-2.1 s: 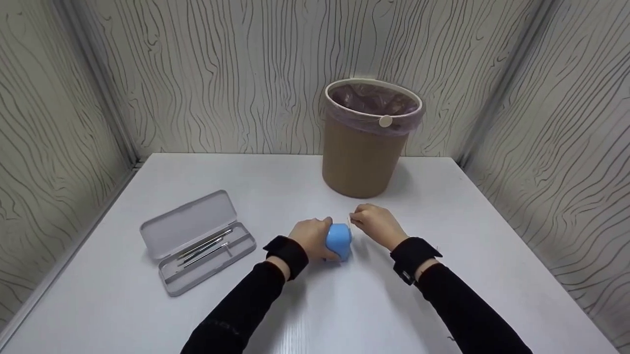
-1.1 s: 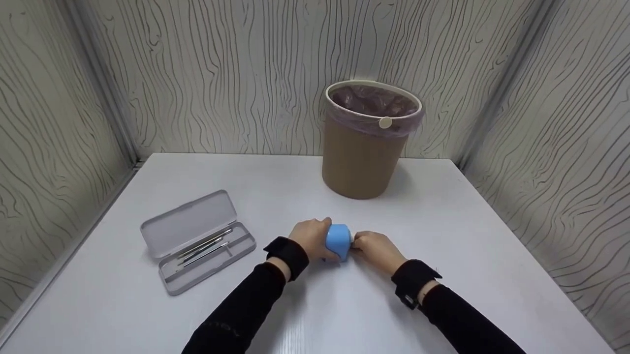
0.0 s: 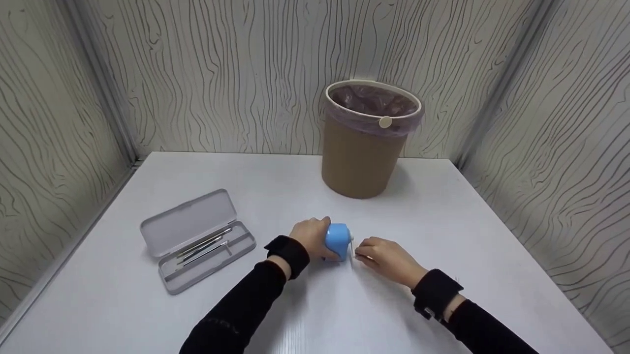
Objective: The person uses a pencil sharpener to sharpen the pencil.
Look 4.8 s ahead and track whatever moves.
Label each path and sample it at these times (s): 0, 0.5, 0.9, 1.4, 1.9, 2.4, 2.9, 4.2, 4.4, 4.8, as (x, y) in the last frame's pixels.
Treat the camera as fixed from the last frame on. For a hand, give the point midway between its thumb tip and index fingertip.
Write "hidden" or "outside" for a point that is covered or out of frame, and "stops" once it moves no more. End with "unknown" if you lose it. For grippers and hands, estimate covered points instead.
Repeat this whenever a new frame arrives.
right hand: (365, 265) (369, 247) (366, 231) (362, 226) (360, 229) (358, 237) (361, 256) (369, 244) (368, 238) (364, 228)

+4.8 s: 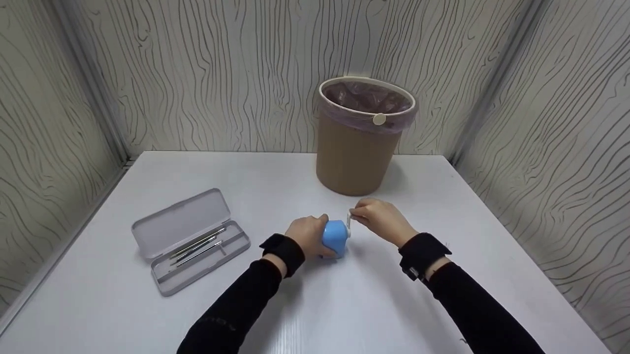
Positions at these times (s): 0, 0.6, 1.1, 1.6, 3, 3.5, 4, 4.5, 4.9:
right hand: (359, 225) (354, 233) (358, 251) (359, 260) (356, 226) (356, 238) (357, 252) (361, 261) (364, 261)

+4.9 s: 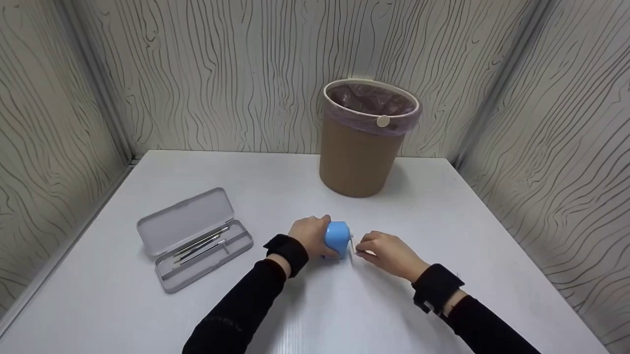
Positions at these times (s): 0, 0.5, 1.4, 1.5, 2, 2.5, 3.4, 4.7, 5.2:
right hand: (366, 262) (366, 235) (357, 233) (356, 234) (360, 246) (363, 262) (366, 233) (361, 251) (361, 256)

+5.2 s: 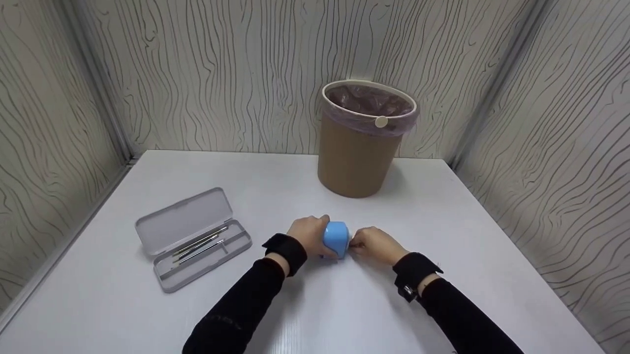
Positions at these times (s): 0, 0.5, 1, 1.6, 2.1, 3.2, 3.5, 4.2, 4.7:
left hand: (340, 250) (341, 250) (348, 247) (351, 247) (348, 243) (330, 242) (329, 243) (325, 243) (323, 242)
right hand: (359, 256) (358, 257) (359, 241) stops

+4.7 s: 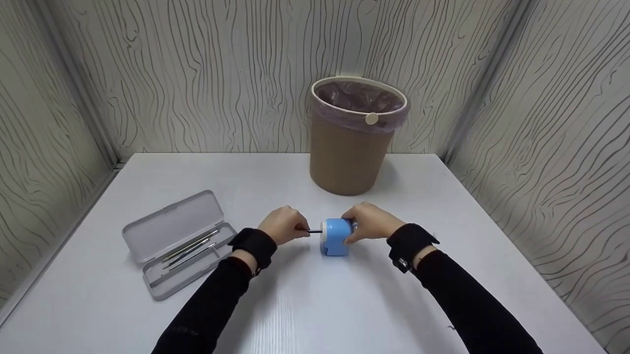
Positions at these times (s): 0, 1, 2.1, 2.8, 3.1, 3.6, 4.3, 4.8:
dark pencil: (307, 231) (306, 231) (304, 231) (280, 227) (292, 223) (300, 214) (311, 203) (315, 200)
left hand: (316, 242) (314, 243) (311, 244) (286, 239) (297, 238) (307, 231) (319, 218) (324, 216)
right hand: (351, 243) (350, 243) (349, 243) (349, 242) (349, 243) (347, 239) (328, 213) (322, 209)

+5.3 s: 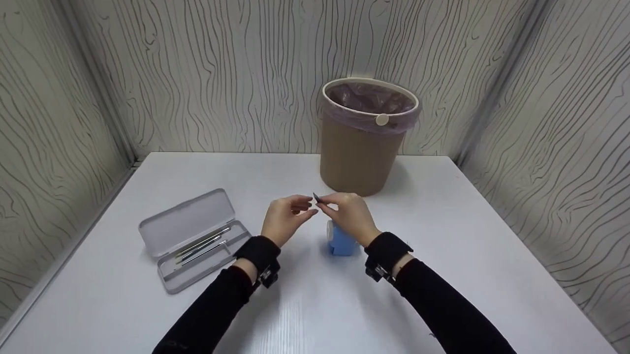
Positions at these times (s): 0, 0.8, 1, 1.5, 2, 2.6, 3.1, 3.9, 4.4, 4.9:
dark pencil: (322, 203) (312, 205) (312, 206) (302, 213) (268, 227) (218, 238) (206, 244) stops
left hand: (323, 214) (317, 216) (314, 216) (299, 227) (238, 251) (194, 272) (196, 280) (200, 279) stops
right hand: (325, 212) (322, 214) (325, 214) (317, 221) (289, 230) (252, 238) (241, 242) (237, 244) (239, 242) (247, 239)

